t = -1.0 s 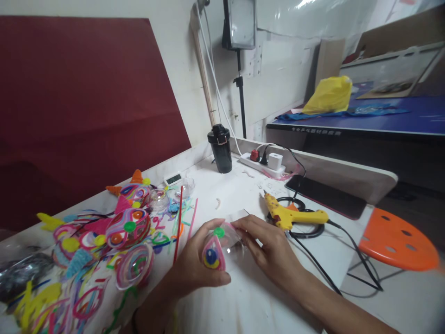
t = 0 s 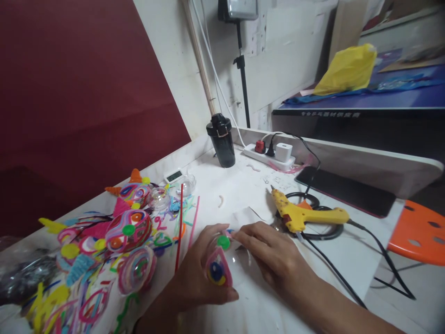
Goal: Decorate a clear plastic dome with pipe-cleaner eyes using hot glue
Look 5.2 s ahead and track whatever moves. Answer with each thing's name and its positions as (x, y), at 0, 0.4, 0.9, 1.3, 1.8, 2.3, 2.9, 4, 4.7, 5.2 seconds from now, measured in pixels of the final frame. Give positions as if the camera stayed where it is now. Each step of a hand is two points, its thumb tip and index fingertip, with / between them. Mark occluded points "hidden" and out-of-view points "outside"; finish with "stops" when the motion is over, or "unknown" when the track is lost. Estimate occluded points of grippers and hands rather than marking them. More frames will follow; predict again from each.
clear plastic dome with pipe-cleaner eyes: (225, 256) (225, 259) (226, 262) (226, 263) (226, 261) (226, 262) (226, 265) stops
left hand: (239, 302)/(227, 229) (240, 305)/(228, 234) (242, 312)/(224, 242) (243, 313)/(226, 242) (244, 313)/(226, 242) (243, 311)/(227, 242) (242, 316)/(228, 245) (242, 319)/(229, 248) (243, 323)/(230, 249) (241, 333)/(229, 248)
right hand: (254, 244)/(231, 237) (255, 246)/(232, 239) (253, 246)/(234, 240) (254, 246)/(234, 241) (250, 246)/(233, 239) (250, 247)/(233, 239) (251, 249)/(235, 240) (248, 250)/(235, 245) (251, 247)/(238, 251) (250, 252)/(240, 257)

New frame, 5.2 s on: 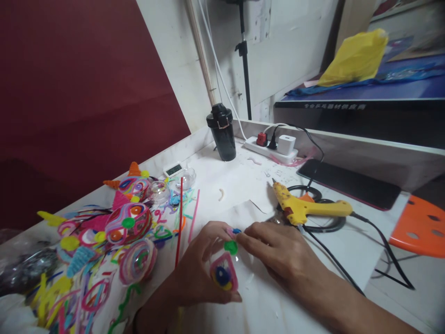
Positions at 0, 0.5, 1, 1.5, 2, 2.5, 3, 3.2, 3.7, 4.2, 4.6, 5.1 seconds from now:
clear plastic dome with pipe-cleaner eyes: (228, 260) (227, 258) (227, 253) (227, 250) (229, 251) (226, 248) (224, 247) (224, 245) (223, 248) stops
left hand: (241, 322)/(229, 240) (242, 307)/(229, 240) (237, 276)/(232, 241) (229, 263)/(233, 237) (229, 264)/(232, 231) (240, 279)/(227, 219) (240, 282)/(223, 212) (238, 280)/(223, 211) (239, 295)/(223, 212) (230, 280)/(228, 226) (232, 275)/(228, 231) (233, 274)/(227, 232)
right hand: (251, 244)/(240, 249) (254, 241)/(233, 244) (238, 256)/(233, 243) (236, 252)/(232, 248) (236, 252)/(231, 246) (230, 250)/(226, 244) (226, 247)/(224, 242) (227, 247)/(225, 243) (226, 247)/(225, 241) (226, 247)/(227, 242) (228, 247)/(226, 241) (227, 248)/(230, 243)

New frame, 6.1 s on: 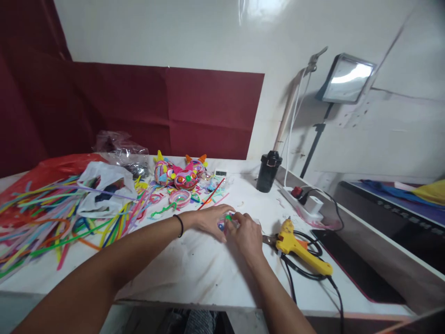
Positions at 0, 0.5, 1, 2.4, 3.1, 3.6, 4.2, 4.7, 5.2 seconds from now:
left hand: (222, 242)/(236, 214) (228, 233)/(238, 218) (229, 232)/(238, 221) (221, 244)/(234, 212) (220, 237)/(231, 214) (220, 235)/(230, 214) (221, 238)/(232, 212) stops

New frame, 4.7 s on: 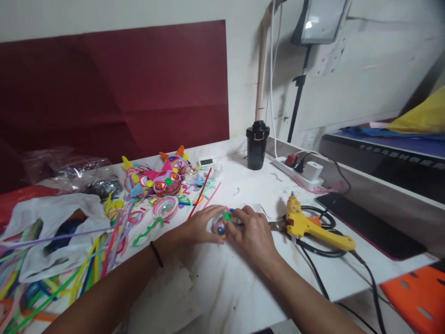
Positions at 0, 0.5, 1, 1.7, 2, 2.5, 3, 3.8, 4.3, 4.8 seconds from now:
clear plastic dome with pipe-cleaner eyes: (222, 223) (223, 223) (223, 222) (223, 223) (223, 222) (223, 223) (222, 220) (220, 216) (223, 213) (220, 217)
left hand: (224, 247)/(227, 209) (226, 245)/(228, 208) (226, 244)/(230, 211) (226, 242)/(230, 212) (226, 242)/(230, 212) (225, 246)/(230, 212) (223, 240)/(227, 209) (216, 223)/(221, 204) unknown
right hand: (227, 220)/(228, 218) (228, 220)/(228, 218) (228, 221)/(228, 220) (227, 221)/(228, 221) (228, 221)/(228, 221) (227, 221)/(228, 221) (227, 219)/(226, 217) (220, 217)/(225, 214) (216, 211)/(224, 215) (216, 221)/(222, 217)

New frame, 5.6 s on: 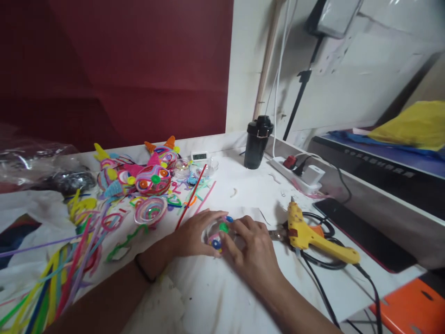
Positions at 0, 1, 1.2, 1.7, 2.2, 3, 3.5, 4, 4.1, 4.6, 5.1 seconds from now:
clear plastic dome with pipe-cleaner eyes: (220, 233) (220, 235) (219, 235) (219, 235) (220, 233) (219, 232) (218, 226) (220, 216) (223, 216) (229, 215) (228, 217)
left hand: (221, 257)/(227, 216) (222, 259)/(231, 223) (222, 259)/(230, 222) (223, 258)/(229, 222) (221, 258)/(228, 222) (218, 259)/(224, 219) (219, 250)/(221, 212) (218, 243)/(218, 200) (222, 244)/(222, 199) (227, 249)/(233, 195) (224, 248)/(235, 191)
right hand: (225, 233)/(224, 231) (224, 234)/(224, 228) (224, 234)/(224, 226) (225, 234)/(226, 228) (229, 232)/(232, 222) (254, 233)/(238, 222) (255, 232)/(239, 221) (243, 217)/(238, 215) (247, 217)/(237, 218) (262, 214)/(243, 217) (258, 222)/(240, 219)

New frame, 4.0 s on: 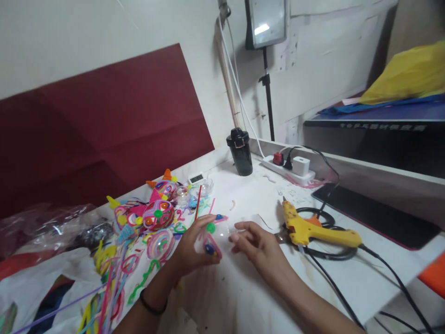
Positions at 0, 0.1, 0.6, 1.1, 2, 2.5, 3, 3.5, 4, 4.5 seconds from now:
clear plastic dome with pipe-cleaner eyes: (216, 236) (216, 236) (217, 235) (216, 237) (218, 236) (220, 230) (217, 232) (206, 256) (195, 276) (198, 274)
left hand: (218, 263)/(214, 219) (221, 264)/(216, 218) (224, 268)/(220, 214) (220, 267)/(219, 210) (218, 267)/(214, 207) (216, 267)/(201, 205) (217, 257)/(200, 215) (218, 280)/(192, 230) (207, 301)/(182, 246) (208, 294)/(183, 240)
right hand: (231, 233)/(232, 230) (231, 233)/(231, 234) (239, 228)/(230, 233) (238, 236)/(228, 236) (238, 240)/(229, 239) (237, 238)/(231, 234) (229, 248)/(226, 241) (218, 279)/(218, 267) (205, 303)/(206, 279) (204, 304)/(205, 282)

